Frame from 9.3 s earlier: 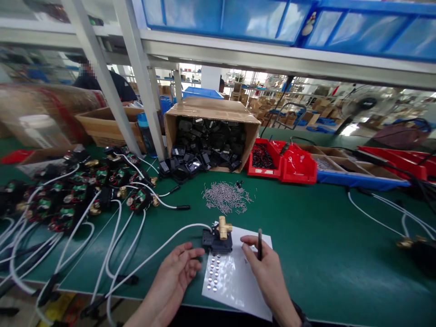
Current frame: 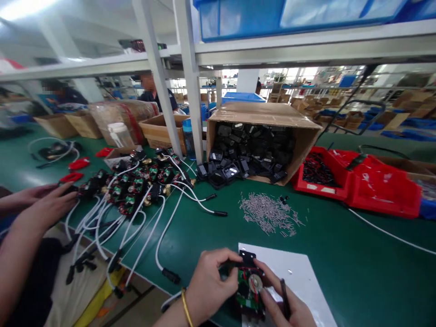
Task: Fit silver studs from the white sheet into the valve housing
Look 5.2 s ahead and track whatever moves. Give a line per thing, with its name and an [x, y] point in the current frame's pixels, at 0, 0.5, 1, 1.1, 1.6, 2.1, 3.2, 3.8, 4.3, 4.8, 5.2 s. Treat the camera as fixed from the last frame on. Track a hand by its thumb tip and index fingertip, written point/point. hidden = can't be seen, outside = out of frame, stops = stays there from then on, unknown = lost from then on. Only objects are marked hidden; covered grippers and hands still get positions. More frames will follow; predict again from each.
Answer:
black valve housing with brass fitting and white cable: [249, 288] [237, 262] [251, 294] [253, 292] [255, 298] [256, 295] [243, 289] [242, 288] [221, 252] [240, 268] [238, 265]
black tweezers: [285, 298] [286, 298] [287, 299] [287, 299] [293, 302] [291, 297] [291, 264] [284, 263] [288, 270] [283, 278] [282, 277]
small silver stud: hidden hidden hidden hidden hidden hidden hidden hidden [256, 259] [243, 272] [239, 268]
left hand: [237, 271]/[247, 265] [243, 275]/[244, 263] [239, 272]/[246, 271] [240, 270]/[247, 273] [248, 269]/[250, 279] [244, 272]/[250, 275] [245, 308]/[255, 275] [244, 299]/[251, 260] [228, 275]/[224, 233] [247, 293]/[232, 246] [246, 289]/[231, 244]

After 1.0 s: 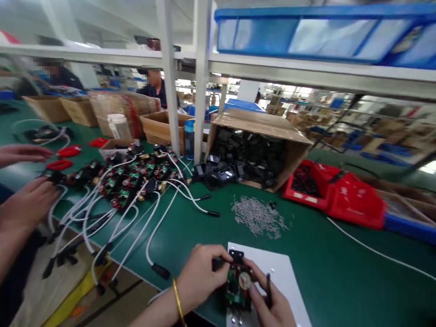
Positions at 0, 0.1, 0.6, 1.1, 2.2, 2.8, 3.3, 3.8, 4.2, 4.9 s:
black valve housing with brass fitting and white cable: [238, 284] [240, 283] [242, 288] [242, 286] [231, 281] [229, 280] [213, 246] [229, 263] [228, 260] [227, 259]
black tweezers: [269, 289] [269, 289] [274, 292] [273, 287] [275, 260] [268, 260] [271, 266] [268, 270] [266, 270] [267, 276]
small silver stud: hidden hidden hidden hidden hidden hidden [244, 255] [233, 265] [229, 261] [223, 261]
left hand: [228, 265]/[235, 265] [230, 263]/[236, 266] [237, 262]/[238, 271] [233, 265]/[238, 268] [232, 297]/[242, 269] [230, 290]/[239, 256] [219, 267]/[217, 230] [233, 286]/[223, 243] [233, 281]/[222, 241] [232, 280]/[220, 240]

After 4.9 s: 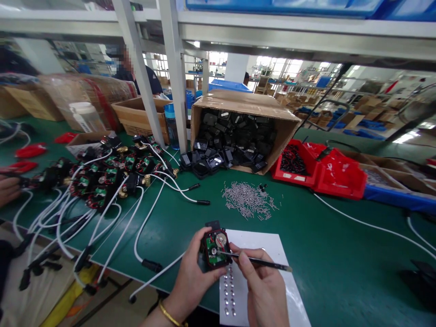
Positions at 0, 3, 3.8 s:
black valve housing with brass fitting and white cable: [217, 248] hidden [235, 268]
black plastic housing cover: hidden [333, 273] [248, 270]
right hand: [242, 254]/[240, 254] [348, 300]/[330, 256] [249, 263]/[241, 245]

